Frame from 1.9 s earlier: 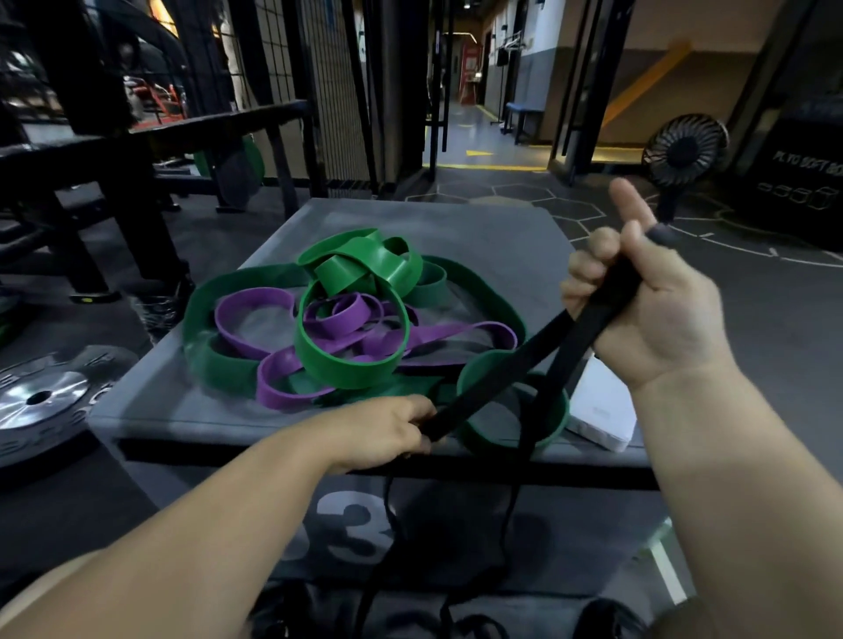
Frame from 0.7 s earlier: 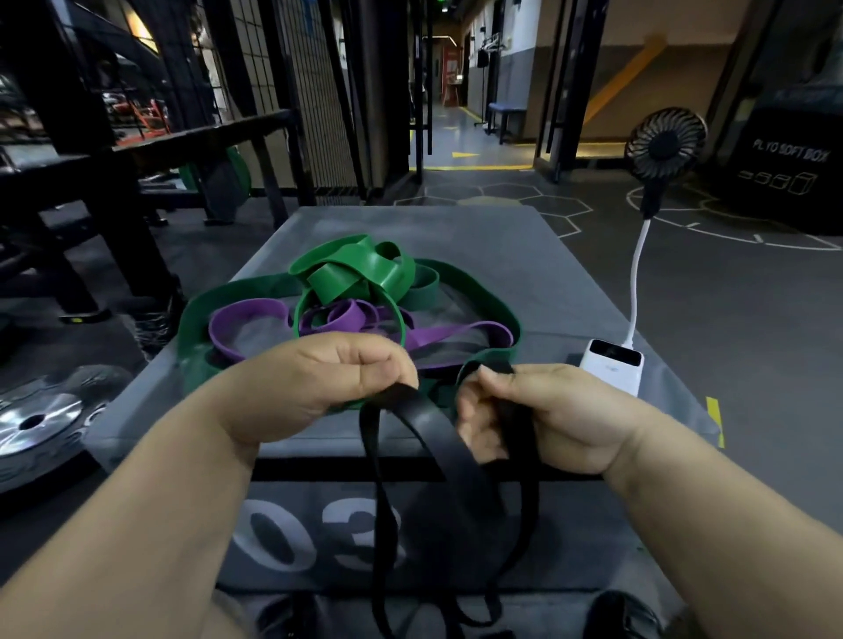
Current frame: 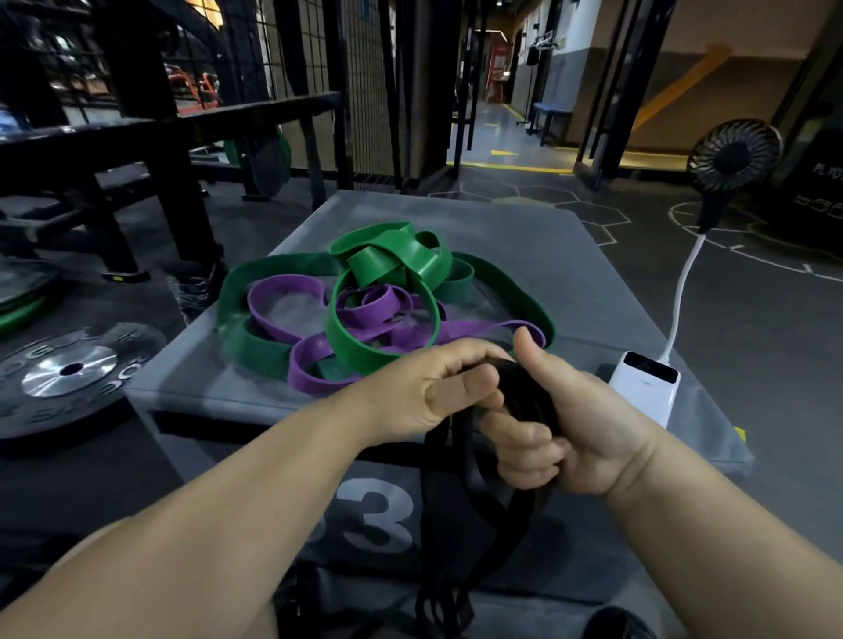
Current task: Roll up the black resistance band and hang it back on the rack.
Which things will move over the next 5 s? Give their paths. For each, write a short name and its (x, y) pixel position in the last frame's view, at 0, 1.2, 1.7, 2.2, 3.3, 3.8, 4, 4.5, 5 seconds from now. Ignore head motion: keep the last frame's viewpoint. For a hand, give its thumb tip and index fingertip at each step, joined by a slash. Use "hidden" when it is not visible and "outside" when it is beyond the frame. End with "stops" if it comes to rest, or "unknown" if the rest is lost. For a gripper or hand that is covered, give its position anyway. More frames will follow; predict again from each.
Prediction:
black resistance band: (522, 401) (572, 414) (623, 345) (570, 386) (578, 391) (514, 379) (525, 388) (523, 468) (510, 470)
left hand: (504, 366)/(526, 363) (525, 463)/(510, 406) (503, 427)/(519, 438) (514, 397)/(528, 358) (475, 377)/(467, 352) (441, 302)/(462, 332) (464, 326)/(490, 343) (498, 366)/(501, 356) (494, 320)/(501, 330)
right hand: (519, 326)/(497, 402) (603, 244)/(543, 258) (741, 192)/(678, 193) (548, 297)/(551, 267) (560, 272)/(568, 324) (527, 395)/(508, 436) (520, 360)/(511, 423) (543, 302)/(534, 367) (535, 308)/(540, 368)

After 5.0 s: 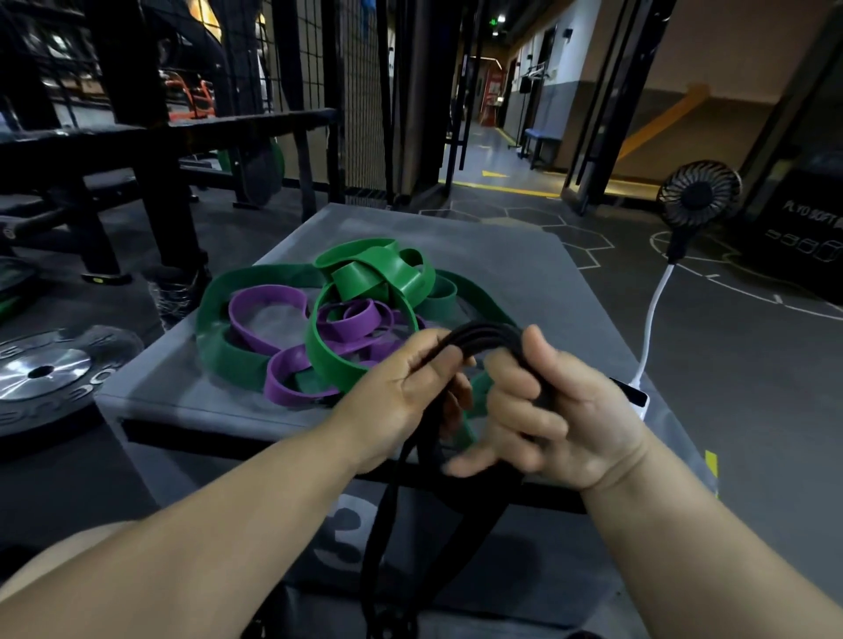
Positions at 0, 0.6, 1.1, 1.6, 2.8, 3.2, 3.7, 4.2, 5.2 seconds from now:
black resistance band: (474, 487) (538, 437) (591, 378) (607, 354) (492, 364) (486, 369) (450, 450) (484, 486) (567, 374)
left hand: (466, 340)/(474, 349) (499, 477)/(497, 439) (478, 453)/(496, 460) (484, 450)/(497, 462) (431, 392)/(439, 362) (433, 364)/(439, 382) (450, 330)/(469, 354) (491, 382)/(481, 369) (466, 447)/(466, 431)
right hand: (502, 330)/(504, 388) (564, 268)/(529, 297) (682, 215)/(649, 221) (654, 248)/(702, 198) (461, 379)/(474, 393) (459, 376)/(473, 410) (499, 354)/(501, 418) (530, 292)/(517, 366) (681, 237)/(645, 256)

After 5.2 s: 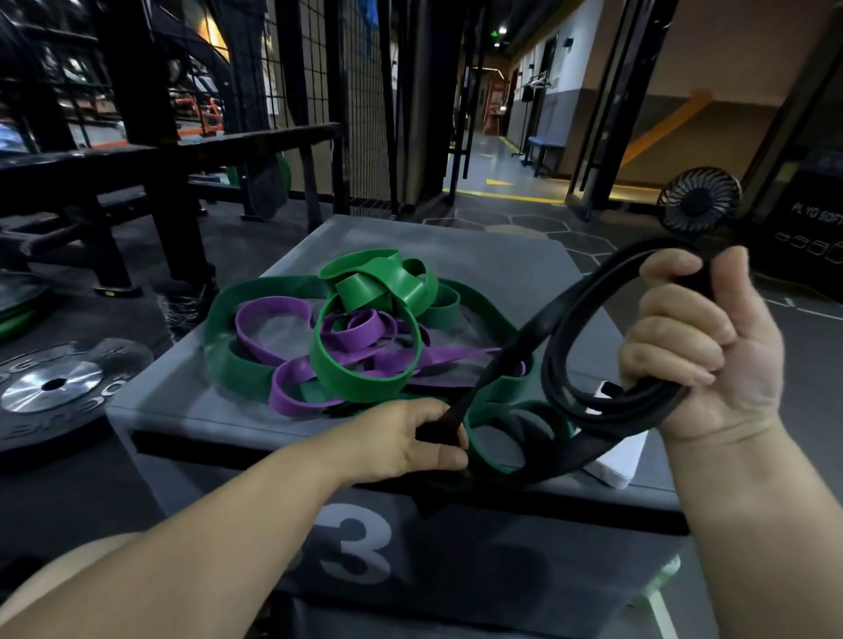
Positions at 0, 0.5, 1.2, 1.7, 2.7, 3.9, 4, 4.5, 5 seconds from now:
black resistance band: (566, 382) (560, 376) (540, 373) (600, 370) (586, 400) (624, 395) (636, 389) (613, 372) (635, 371)
left hand: (468, 456)/(469, 440) (408, 352)/(418, 357) (370, 341)/(388, 331) (411, 420)/(428, 394) (482, 525)/(506, 506) (437, 435)/(412, 438) (425, 417)/(395, 434) (390, 347)/(400, 351) (442, 407)/(434, 415)
right hand: (675, 246)/(640, 265) (659, 268)/(625, 290) (612, 293)/(582, 313) (696, 269)/(658, 289) (693, 257)/(656, 287) (730, 267)/(693, 297) (742, 267)/(704, 300) (729, 266)/(691, 292) (771, 250)/(733, 276)

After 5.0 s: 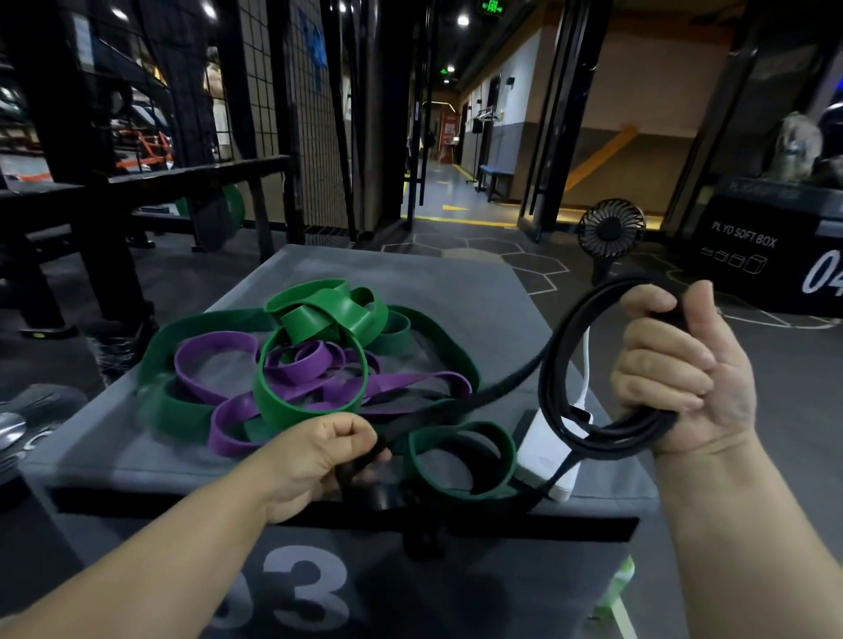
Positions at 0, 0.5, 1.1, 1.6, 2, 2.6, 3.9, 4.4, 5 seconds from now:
black resistance band: (553, 389) (548, 393) (535, 401) (496, 434) (466, 440) (443, 445) (486, 436) (499, 441) (472, 441)
left hand: (383, 436)/(376, 445) (394, 420)/(375, 444) (435, 489)/(439, 487) (472, 520)/(474, 468) (447, 446)/(450, 435) (426, 436)/(438, 433) (399, 460)/(416, 421) (402, 425)/(407, 403) (378, 401)/(393, 384)
right hand: (652, 275)/(624, 299) (641, 281)/(614, 306) (636, 283)/(616, 305) (545, 308)/(540, 335) (441, 357)/(450, 367) (424, 373)/(425, 384) (506, 329)/(500, 366) (495, 338)/(507, 370) (458, 363)/(473, 395)

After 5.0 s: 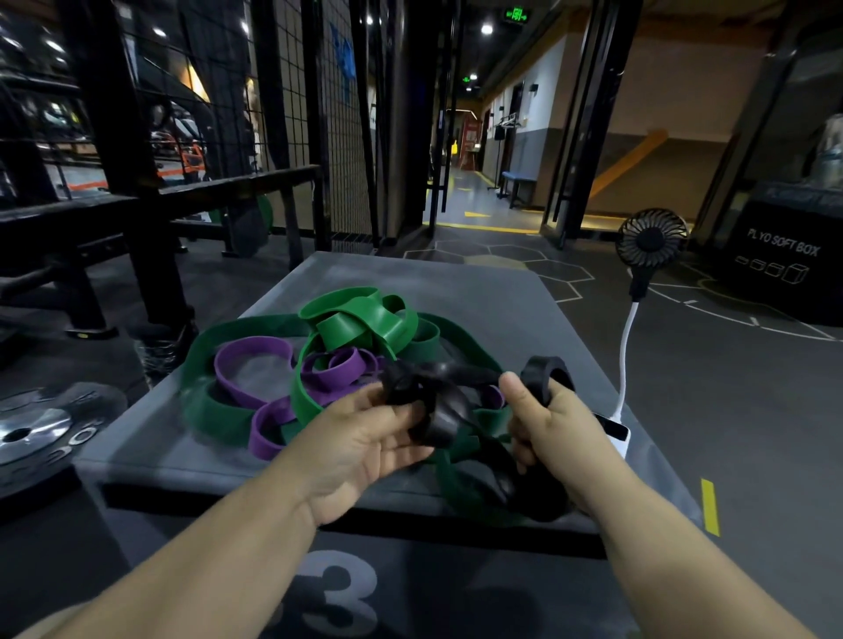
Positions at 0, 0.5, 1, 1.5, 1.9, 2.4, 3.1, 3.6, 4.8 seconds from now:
black resistance band: (514, 455) (511, 459) (521, 470) (511, 478) (474, 460) (466, 488) (511, 514) (505, 527) (494, 474)
left hand: (421, 411)/(434, 394) (376, 360)/(393, 418) (456, 520)/(454, 476) (437, 418)/(424, 405) (401, 374)/(424, 369) (418, 404)/(428, 419) (459, 454)/(465, 443) (486, 497)/(483, 432) (463, 434)/(454, 407)
right hand: (499, 375)/(512, 407) (501, 379)/(521, 417) (515, 364)/(528, 411) (476, 399)/(496, 447) (438, 459)/(464, 506) (499, 417)/(489, 480) (545, 350)/(526, 425) (549, 362)/(517, 445) (495, 374)/(511, 410)

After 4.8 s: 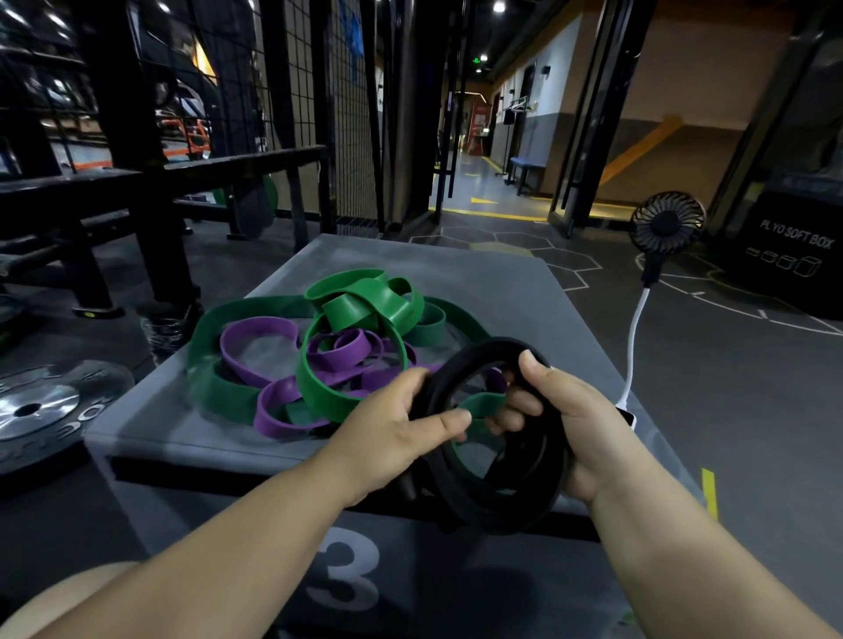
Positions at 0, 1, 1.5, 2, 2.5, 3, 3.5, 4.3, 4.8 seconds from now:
black resistance band: (501, 455) (493, 424) (467, 429) (423, 376) (408, 389) (386, 373) (364, 360) (365, 350) (374, 364)
left hand: (470, 414)/(462, 388) (465, 385)/(431, 377) (475, 332)/(498, 365) (399, 308)/(379, 328) (382, 329)/(352, 349) (301, 282)/(290, 315) (263, 271)/(258, 304) (258, 269)/(258, 307) (310, 282)/(320, 304)
right hand: (505, 354)/(519, 391) (534, 338)/(523, 406) (456, 387)/(477, 400) (471, 381)/(475, 364) (437, 435)/(456, 422) (516, 365)/(539, 387) (499, 408)/(484, 395) (508, 375)/(519, 372) (490, 404)/(499, 376)

